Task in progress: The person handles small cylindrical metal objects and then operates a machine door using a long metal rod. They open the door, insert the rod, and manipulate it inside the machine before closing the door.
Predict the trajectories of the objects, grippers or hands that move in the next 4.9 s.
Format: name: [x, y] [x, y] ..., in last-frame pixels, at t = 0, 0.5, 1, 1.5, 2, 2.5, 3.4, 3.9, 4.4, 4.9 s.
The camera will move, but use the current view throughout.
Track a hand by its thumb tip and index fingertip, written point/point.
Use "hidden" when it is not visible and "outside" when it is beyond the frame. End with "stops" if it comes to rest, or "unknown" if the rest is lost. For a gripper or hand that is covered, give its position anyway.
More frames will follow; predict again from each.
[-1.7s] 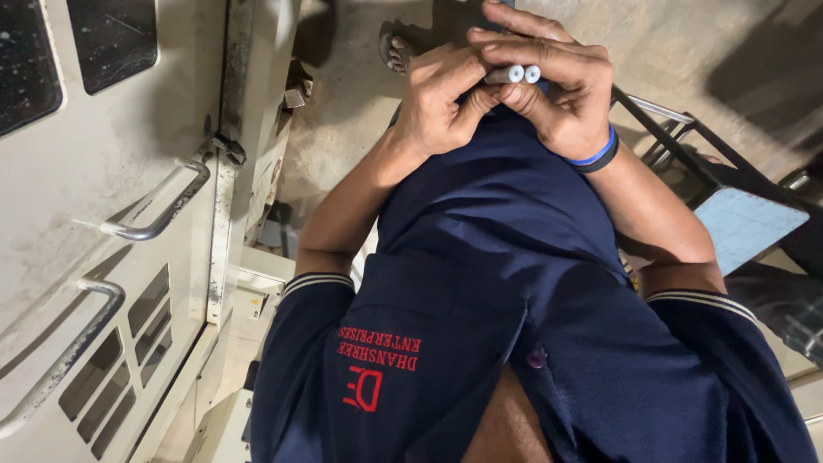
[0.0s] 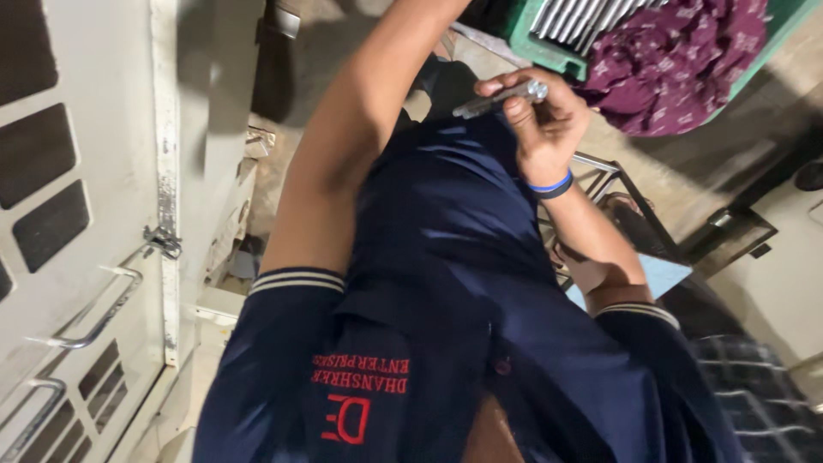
bunch of short steel rods: [504, 98] [526, 104] [486, 84] [425, 102] [403, 120] [408, 103] [403, 107] [405, 115] [404, 121] [393, 142]
right hand: [510, 98]/[511, 80] [529, 106]/[533, 87] [484, 80]/[488, 66] [417, 115]/[423, 90] [385, 125]/[391, 111] [396, 112]/[402, 87] [391, 113]/[396, 92] [393, 120]/[400, 98] [388, 130]/[396, 106] [382, 147]/[387, 129]

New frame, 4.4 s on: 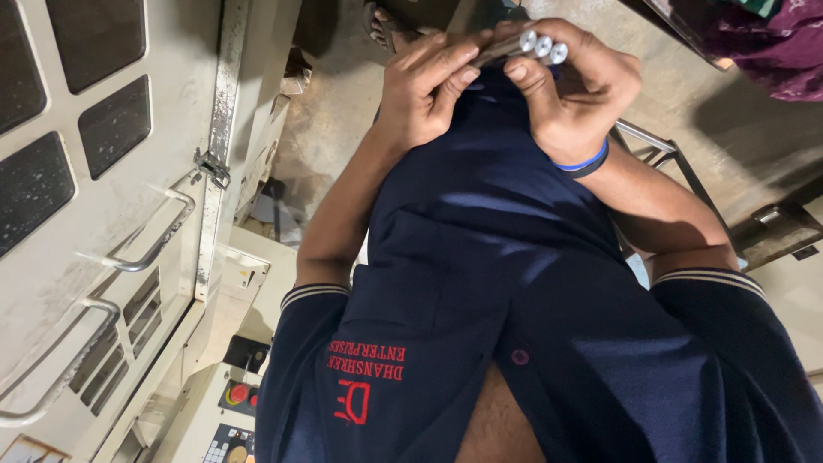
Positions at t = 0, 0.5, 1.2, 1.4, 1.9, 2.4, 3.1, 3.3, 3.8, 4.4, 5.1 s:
bunch of short steel rods: [519, 49] [507, 73] [507, 70] [507, 70] [506, 72] [505, 94] outside outside outside outside [473, 60]
left hand: [476, 68]/[476, 46] [470, 52]/[479, 27] [469, 48]/[476, 29] [468, 49]/[475, 29] [468, 52]/[473, 34] [470, 54]/[494, 33] outside outside outside outside [431, 42]/[452, 20]
right hand: [507, 56]/[524, 25] [503, 75]/[515, 52] [498, 73]/[511, 51] [496, 74]/[510, 50] [498, 76]/[510, 55] [504, 87]/[503, 80] outside outside outside outside outside

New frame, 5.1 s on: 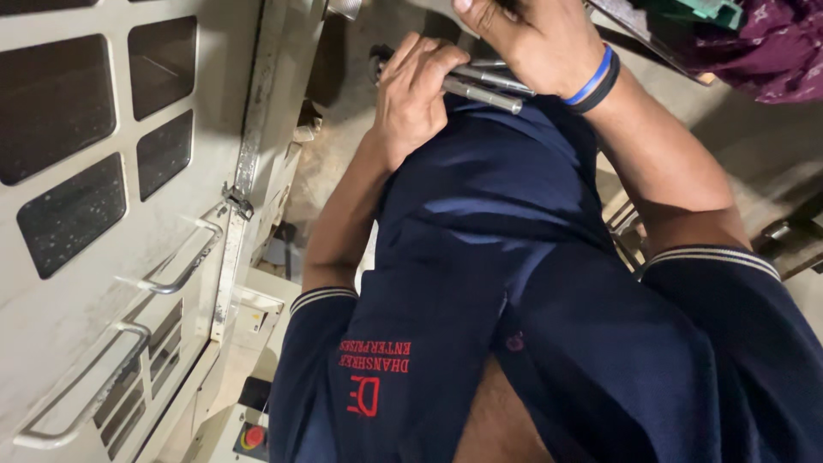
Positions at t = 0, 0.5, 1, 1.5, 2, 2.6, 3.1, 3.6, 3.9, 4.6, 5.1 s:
bunch of short steel rods: [478, 85] [482, 80] [488, 87] [477, 88] [476, 106] [467, 85] [468, 95] [487, 87] [488, 87] [485, 91] [492, 73]
left hand: [439, 73]/[458, 51] [439, 83]/[459, 56] [456, 79]/[464, 63] [447, 69]/[454, 56] [457, 76]/[462, 58] [457, 77]/[461, 58] [461, 76]/[466, 59] [465, 68]/[478, 50] [468, 70]/[480, 49] [467, 74]/[477, 53] [480, 96]/[466, 90]
right hand: [470, 2]/[483, 20] [515, 8]/[508, 35] [525, 15]/[502, 18] [476, 120]/[475, 62] [459, 123]/[461, 99] [443, 113]/[444, 72] [448, 101]/[452, 80] [462, 92]/[460, 71] [461, 96]/[460, 71] [459, 95]/[457, 75] [478, 85]/[475, 61]

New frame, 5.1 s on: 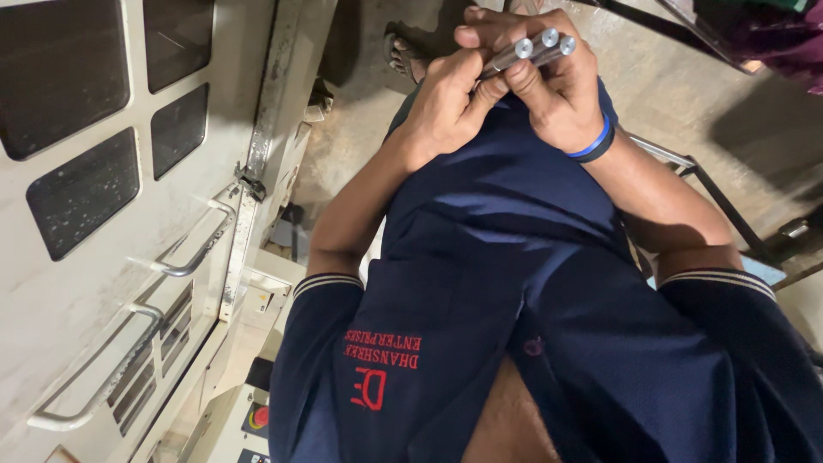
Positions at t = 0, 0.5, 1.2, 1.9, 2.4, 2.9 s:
right hand: [511, 66]/[508, 40] [509, 69]/[506, 46] [510, 62]/[509, 36] [512, 51]/[506, 29] [511, 51]/[498, 38] [513, 54]/[507, 21]

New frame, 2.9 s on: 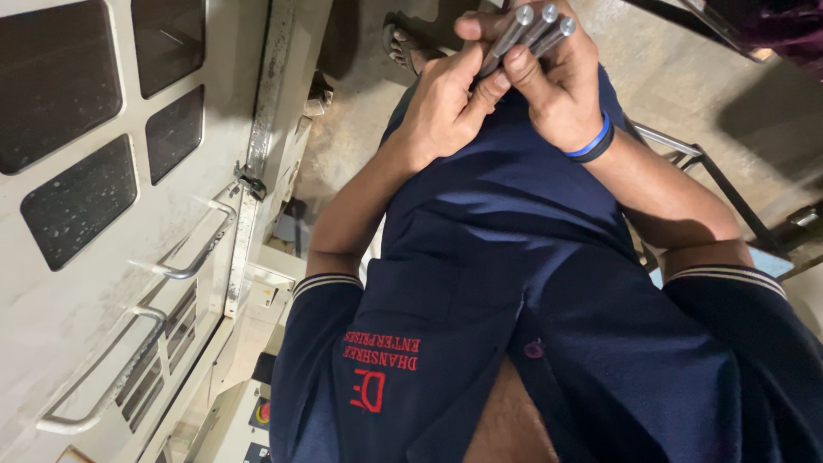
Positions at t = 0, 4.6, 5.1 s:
right hand: [513, 48]/[508, 12] outside outside

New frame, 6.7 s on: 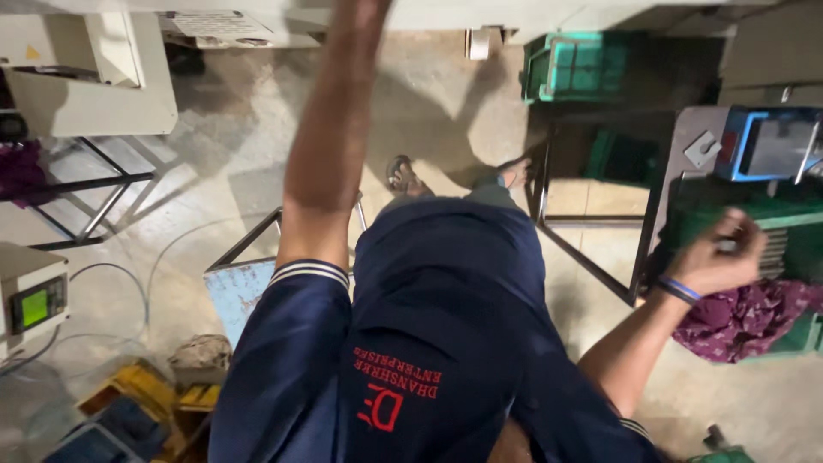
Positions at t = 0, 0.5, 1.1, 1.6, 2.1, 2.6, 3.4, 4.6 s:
single steel rod: [728, 243] hidden hidden outside hidden hidden hidden hidden
right hand: [737, 212]/[738, 216] [537, 228]/[548, 245] [542, 155]/[549, 171] outside outside outside outside outside

